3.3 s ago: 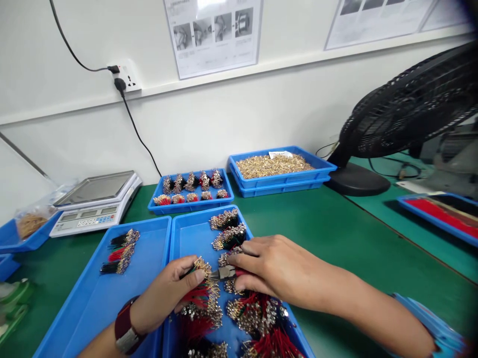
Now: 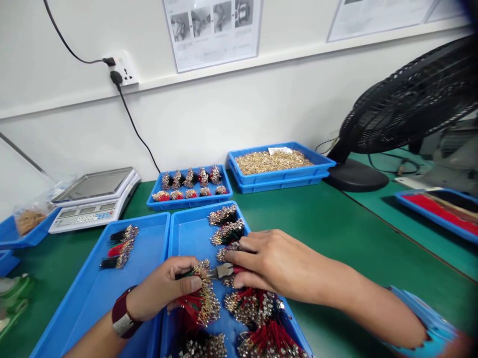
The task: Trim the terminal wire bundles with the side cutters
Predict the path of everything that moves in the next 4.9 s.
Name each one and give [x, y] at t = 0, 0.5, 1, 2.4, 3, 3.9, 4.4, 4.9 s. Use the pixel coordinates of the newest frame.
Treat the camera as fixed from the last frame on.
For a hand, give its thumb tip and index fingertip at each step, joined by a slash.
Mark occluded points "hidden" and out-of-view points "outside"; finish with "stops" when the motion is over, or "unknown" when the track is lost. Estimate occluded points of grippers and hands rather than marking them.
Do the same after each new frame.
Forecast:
red-handled side cutters: [226, 270] [225, 262] [226, 270] [226, 262] [229, 263] [230, 273] [229, 268] [228, 283]
red and black terminal wire bundle: [201, 294] [202, 292] [202, 288] [202, 284] [204, 289] [205, 299] [205, 301] [201, 318]
left hand: [206, 277]/[205, 282] [210, 278]/[203, 285] [207, 270]/[205, 283] [203, 257]/[201, 274] [204, 272]/[203, 280] [207, 285]/[206, 290] [207, 278]/[204, 287] [210, 298]/[204, 304]
right hand: [232, 285]/[233, 265] [230, 275]/[234, 258] [231, 284]/[233, 266] [230, 274]/[237, 259] [235, 276]/[242, 263] [238, 288]/[234, 266] [236, 284]/[234, 260] [236, 301]/[235, 276]

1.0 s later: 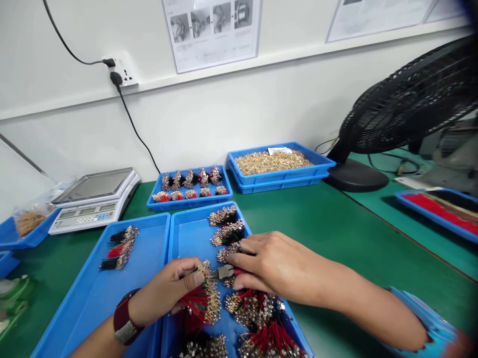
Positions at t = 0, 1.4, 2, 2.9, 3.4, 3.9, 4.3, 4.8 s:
red-handled side cutters: [226, 271] [226, 263] [229, 264] [230, 274] [230, 269] [229, 284] [229, 284] [230, 273]
red and black terminal wire bundle: [202, 289] [202, 285] [204, 291] [206, 300] [205, 302] [202, 320] [204, 318] [200, 309]
left hand: [207, 271]/[205, 285] [203, 258]/[201, 276] [204, 274]/[204, 281] [208, 287]/[207, 292] [208, 280]/[204, 289] [211, 299]/[205, 306] [212, 297]/[207, 304] [201, 288]/[201, 291]
right hand: [232, 285]/[233, 267] [231, 276]/[237, 260] [235, 278]/[242, 264] [238, 289]/[234, 267] [237, 286]/[234, 261] [237, 302]/[236, 277] [236, 299]/[243, 280] [238, 290]/[235, 265]

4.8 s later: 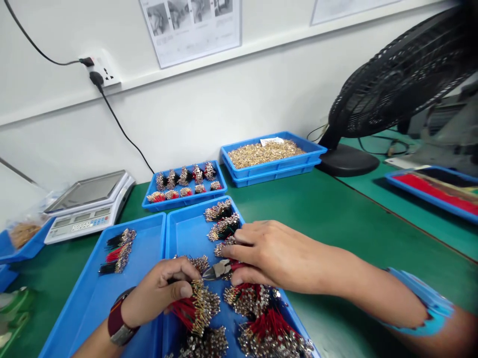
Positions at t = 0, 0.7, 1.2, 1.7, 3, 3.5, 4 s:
red-handled side cutters: [223, 267] [222, 272] [223, 263] [222, 275] [227, 265] [228, 265] [240, 262]
red and black terminal wire bundle: [196, 305] [195, 304] [196, 297] [197, 306] [161, 281] [143, 266] [78, 302]
left hand: [194, 285]/[197, 287] [196, 287]/[199, 287] [197, 274]/[197, 280] [207, 282]/[200, 291] [159, 256]/[170, 263] [135, 258]/[148, 248] [96, 291]/[91, 293]
right hand: [230, 283]/[229, 259] [230, 289]/[232, 265] [229, 281]/[232, 258] [228, 291]/[233, 268] [231, 273]/[241, 268] [233, 272]/[239, 263] [248, 271]/[244, 257]

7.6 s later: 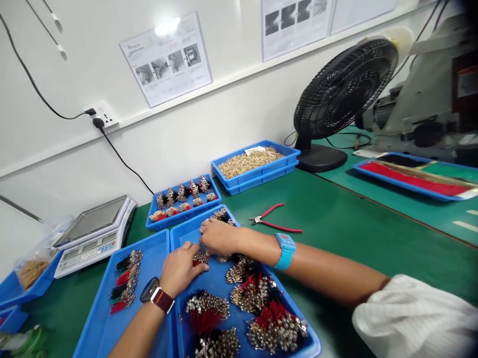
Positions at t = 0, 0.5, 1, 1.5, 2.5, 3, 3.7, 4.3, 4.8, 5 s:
red and black terminal wire bundle: [200, 259] [199, 258] [195, 257] [183, 248] [182, 223] [169, 246] [180, 253] [190, 260] [192, 263] [183, 269]
left hand: [206, 265]/[202, 255] [201, 259]/[201, 255] [195, 256]/[196, 258] [184, 249]/[187, 250] [175, 236]/[177, 220] [182, 244]/[181, 235] [221, 311]/[218, 300] [203, 265]/[202, 284] [205, 265]/[207, 285] [205, 269]/[207, 282]
right hand: [206, 253]/[205, 243] [208, 251]/[207, 245] [205, 256]/[205, 255] unknown

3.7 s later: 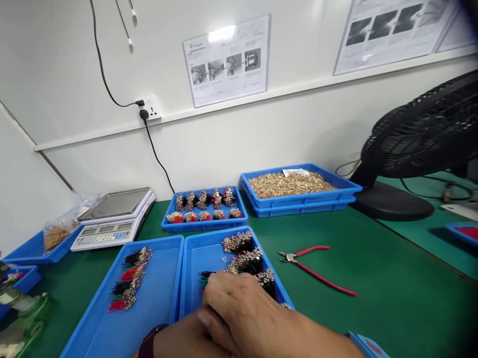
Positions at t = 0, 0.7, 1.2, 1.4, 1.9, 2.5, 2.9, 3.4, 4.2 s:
red and black terminal wire bundle: [202, 278] [213, 291] [214, 297] [203, 301] [214, 289] [206, 284] stops
left hand: outside [230, 307]/[221, 328] [234, 309]/[228, 332] [233, 315]/[228, 328] [232, 299]/[233, 323] [226, 295]/[235, 301] [226, 289]/[237, 297] [226, 286]/[233, 291] [227, 282]/[232, 297]
right hand: [202, 315]/[212, 319] [216, 273]/[196, 256] [215, 274]/[193, 249] [208, 297]/[184, 276] [208, 287]/[194, 274] [216, 269]/[211, 266] [221, 267]/[219, 268] [222, 264]/[222, 265] [216, 269]/[203, 254]

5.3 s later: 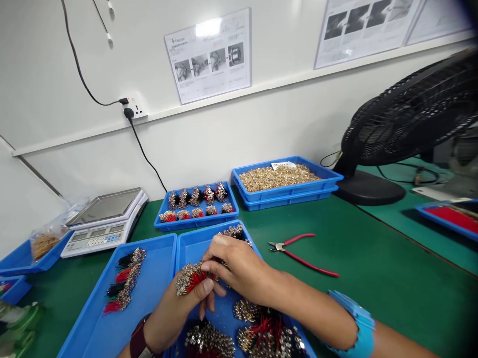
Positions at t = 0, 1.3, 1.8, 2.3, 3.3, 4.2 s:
red and black terminal wire bundle: [193, 279] [191, 273] [191, 274] [193, 273] [191, 271] [188, 268]
left hand: [215, 275]/[219, 290] [207, 271]/[214, 291] [206, 274]/[217, 295] [207, 273]/[218, 298] [207, 266]/[212, 283] [204, 265]/[210, 282]
right hand: [204, 263]/[201, 266] [210, 264]/[207, 265] [217, 268]/[212, 264] [208, 263]/[205, 261] [206, 258]/[202, 259] [213, 269]/[201, 251]

